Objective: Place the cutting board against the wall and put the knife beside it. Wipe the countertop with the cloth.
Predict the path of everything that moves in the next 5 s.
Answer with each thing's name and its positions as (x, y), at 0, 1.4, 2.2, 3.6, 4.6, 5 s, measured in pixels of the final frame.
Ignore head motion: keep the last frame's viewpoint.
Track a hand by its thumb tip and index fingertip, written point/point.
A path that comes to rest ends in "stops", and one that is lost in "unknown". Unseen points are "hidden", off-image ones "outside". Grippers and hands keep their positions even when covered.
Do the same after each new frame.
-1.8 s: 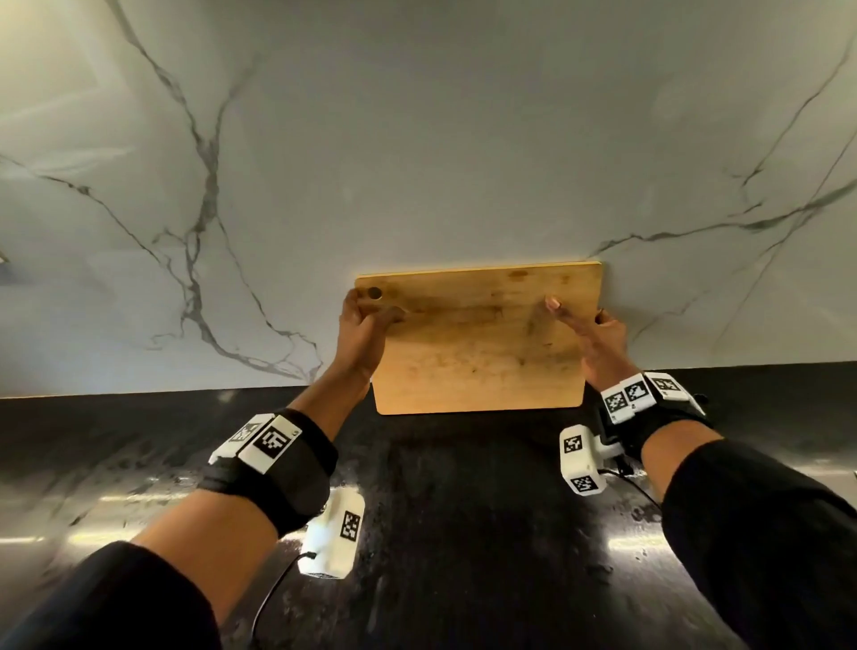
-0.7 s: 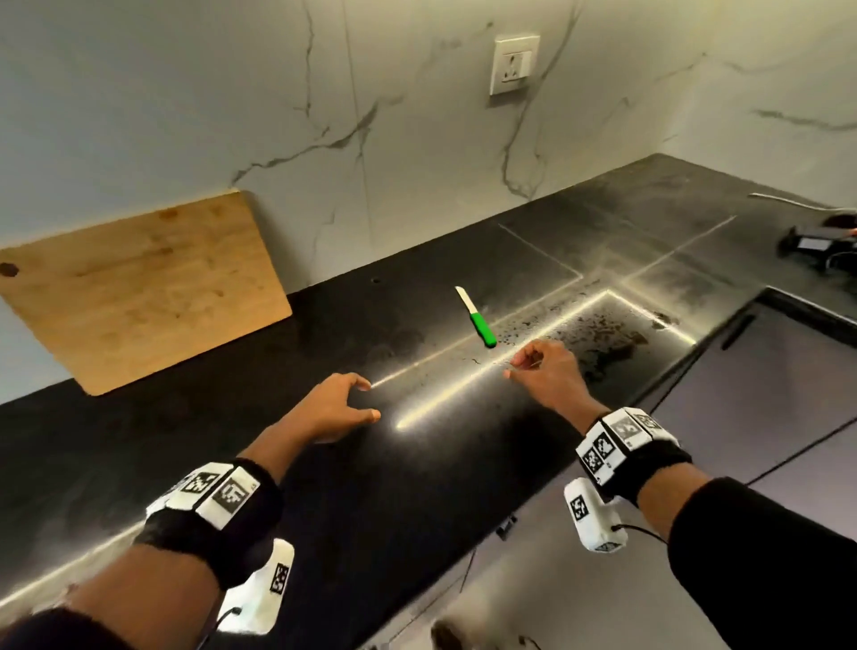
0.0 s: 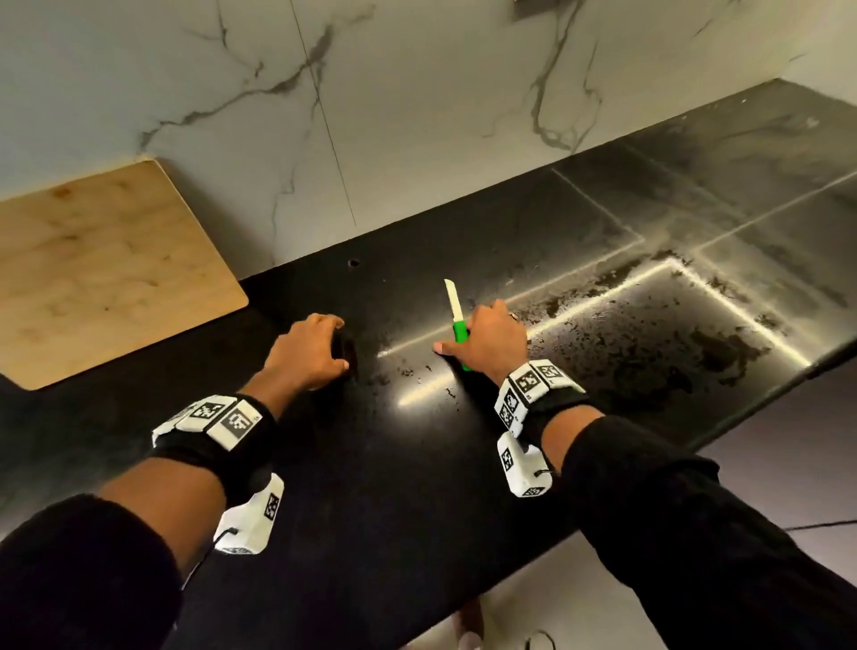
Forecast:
green-handled knife: (459, 324) (271, 280) hidden hidden hidden hidden
left hand: (350, 365)/(338, 321) (268, 374)/(214, 351) outside unknown
right hand: (436, 340)/(478, 327) (291, 331)/(283, 302) outside outside unknown

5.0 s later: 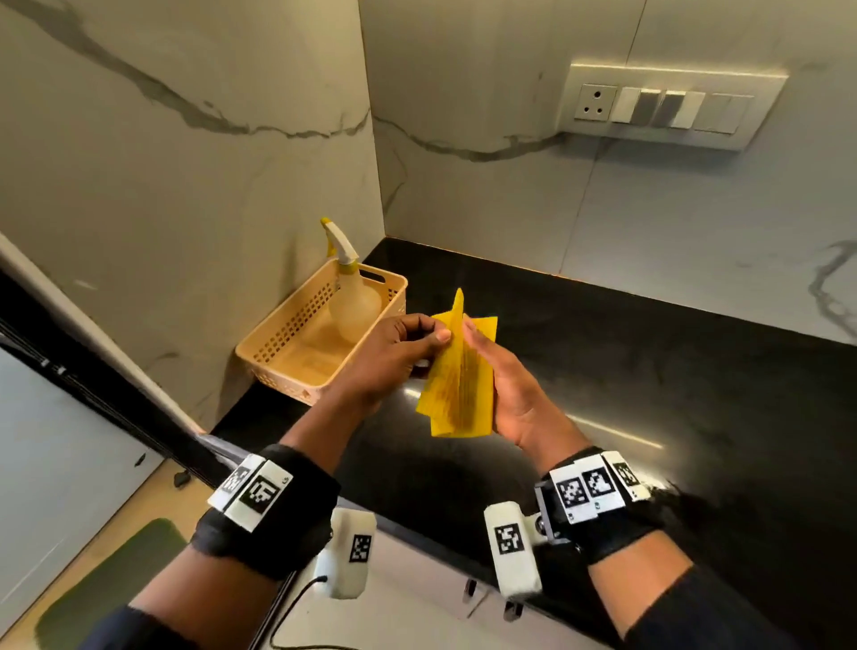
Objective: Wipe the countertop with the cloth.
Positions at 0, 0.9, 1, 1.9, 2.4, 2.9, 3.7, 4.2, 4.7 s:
yellow cloth: (459, 373) (614, 387) (647, 396) (638, 406) (552, 292) (503, 268) (415, 248) (408, 254) (446, 245)
beige plastic basket with spray bottle: (321, 331) (411, 336) (469, 334) (664, 339) (608, 322) stops
left hand: (448, 333)/(453, 341) (470, 363)/(471, 341) (533, 373)/(540, 342) (613, 349)/(618, 334) (425, 335)/(401, 299) (407, 332)/(378, 281) (406, 336)/(365, 282) stops
right hand: (460, 330)/(436, 338) (635, 368)/(609, 365) (680, 380)/(655, 378) (641, 399)/(640, 389) (553, 286)/(558, 291) (477, 282)/(502, 268) (388, 270)/(393, 255) (424, 242)/(428, 246) (430, 231)/(431, 233)

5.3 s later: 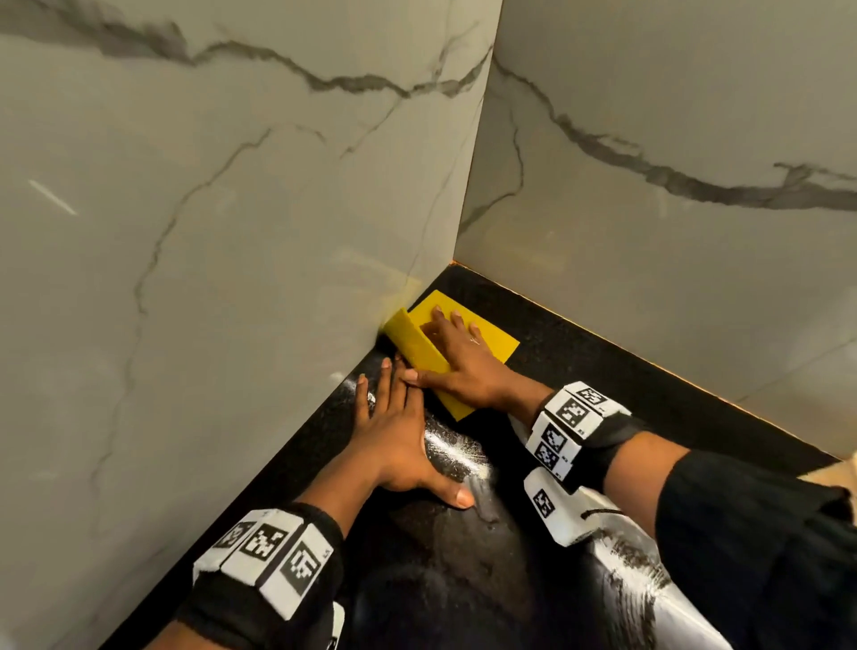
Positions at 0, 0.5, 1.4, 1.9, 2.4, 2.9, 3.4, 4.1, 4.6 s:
yellow cloth: (450, 348) (445, 249) (263, 613) outside outside (448, 634) (506, 407) (536, 349) (509, 313)
left hand: (474, 504)/(414, 367) (470, 500)/(411, 358) outside/(143, 627) outside (285, 624)/(261, 554) (349, 585)/(308, 517) (370, 565)/(328, 493) (381, 510)/(353, 440) (369, 509)/(350, 439)
right hand: (407, 376)/(429, 317) (461, 281)/(453, 244) outside outside outside outside (484, 459)/(456, 426) (483, 334)/(493, 300) (444, 295)/(462, 289)

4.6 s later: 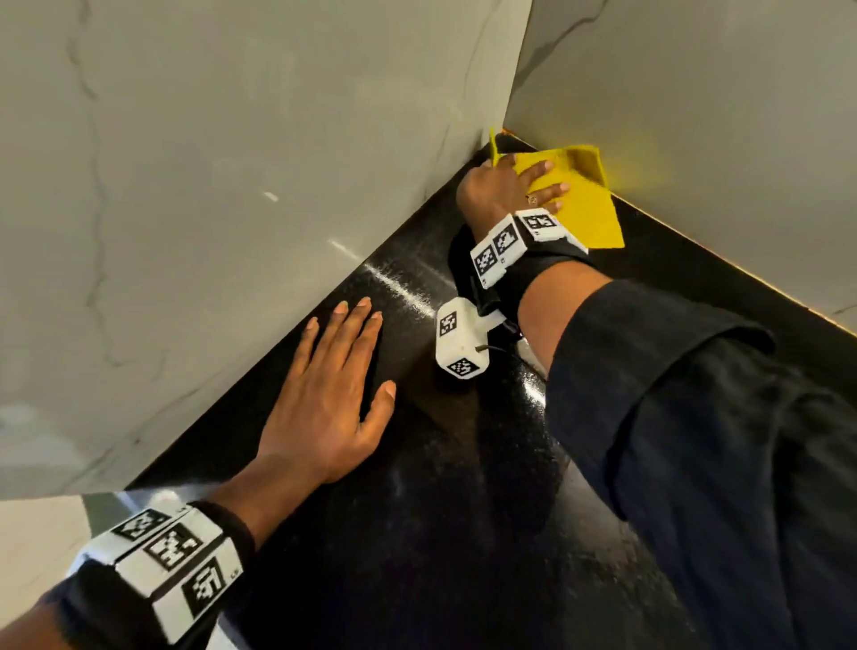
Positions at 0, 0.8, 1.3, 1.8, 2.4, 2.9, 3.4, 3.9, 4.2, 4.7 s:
yellow cloth: (562, 196) (495, 470) (246, 527) (293, 611) outside (436, 602) (644, 469) (771, 337) (756, 468) outside
left hand: (388, 385)/(373, 317) (354, 373)/(351, 324) (30, 638)/(110, 522) (22, 623)/(77, 530) outside/(309, 570) (360, 514)/(388, 450) (503, 359)/(479, 305) (522, 347)/(493, 290) (524, 350)/(492, 294) (842, 590)/(724, 516)
right hand: (487, 170)/(510, 165) (407, 483)/(418, 423) (173, 605)/(153, 530) outside outside (340, 613)/(370, 542) (551, 461)/(577, 413) (682, 330)/(695, 295) (652, 473)/(659, 418) outside

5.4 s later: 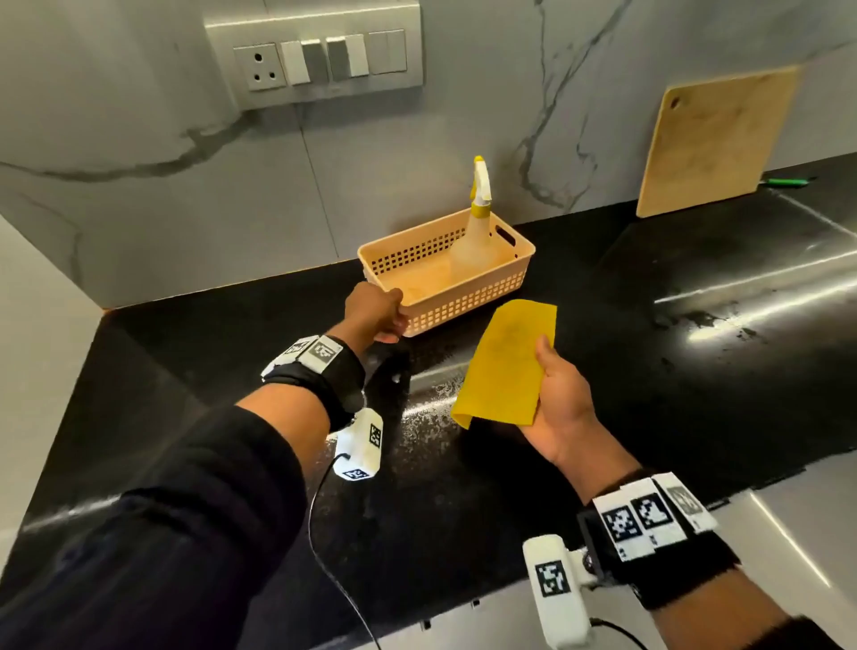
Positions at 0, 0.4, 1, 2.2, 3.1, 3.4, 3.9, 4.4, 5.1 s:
yellow cloth: (509, 365) (362, 415) (158, 526) (438, 297) (300, 313) (414, 266) (444, 306) (306, 485) (473, 525)
beige plastic basket with spray bottle: (446, 271) (314, 362) (84, 506) (97, 515) stops
left hand: (394, 298)/(396, 303) (251, 423)/(266, 442) (103, 601)/outside (375, 421)/(295, 363) (378, 425)/(291, 364) (378, 422)/(286, 359) (332, 457)/(225, 412) (231, 492)/(208, 462) (321, 541)/(306, 491)
right hand: (542, 340)/(507, 342) (389, 378)/(365, 378) (147, 486)/(140, 485) (394, 318)/(394, 304) (310, 343)/(290, 338) (382, 288)/(380, 275) (415, 337)/(414, 318) (316, 546)/(289, 518) (481, 600)/(459, 551)

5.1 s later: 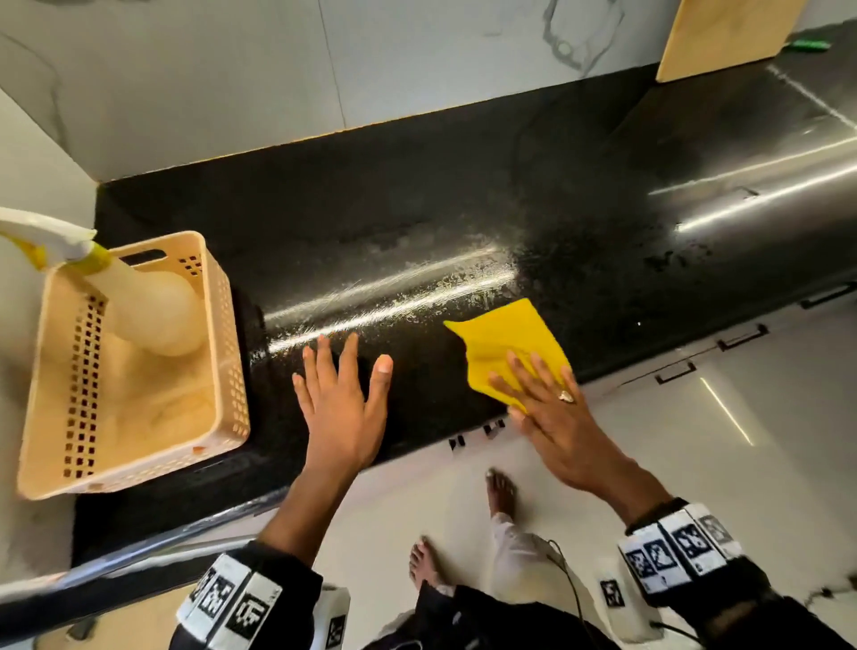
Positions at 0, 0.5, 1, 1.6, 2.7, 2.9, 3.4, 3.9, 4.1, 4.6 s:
yellow cloth: (510, 351) (480, 371) (657, 309) (647, 328) (409, 401) (563, 358) (617, 273) (662, 176) (557, 191) (532, 115)
left hand: (384, 361)/(354, 335) (486, 331)/(455, 297) (573, 312)/(525, 287) (576, 339)/(537, 302) (405, 431)/(359, 409) (523, 364)/(485, 337) (581, 247)/(542, 232) (519, 190)/(484, 139) (523, 178)/(470, 130) (515, 185)/(464, 124)
right hand: (519, 406)/(498, 372) (477, 434)/(455, 401) (643, 352)/(634, 320) (631, 371)/(632, 311) (422, 447)/(377, 430) (564, 400)/(529, 370) (590, 295)/(587, 262) (637, 170)/(653, 155) (542, 198)/(543, 171) (504, 123)/(512, 105)

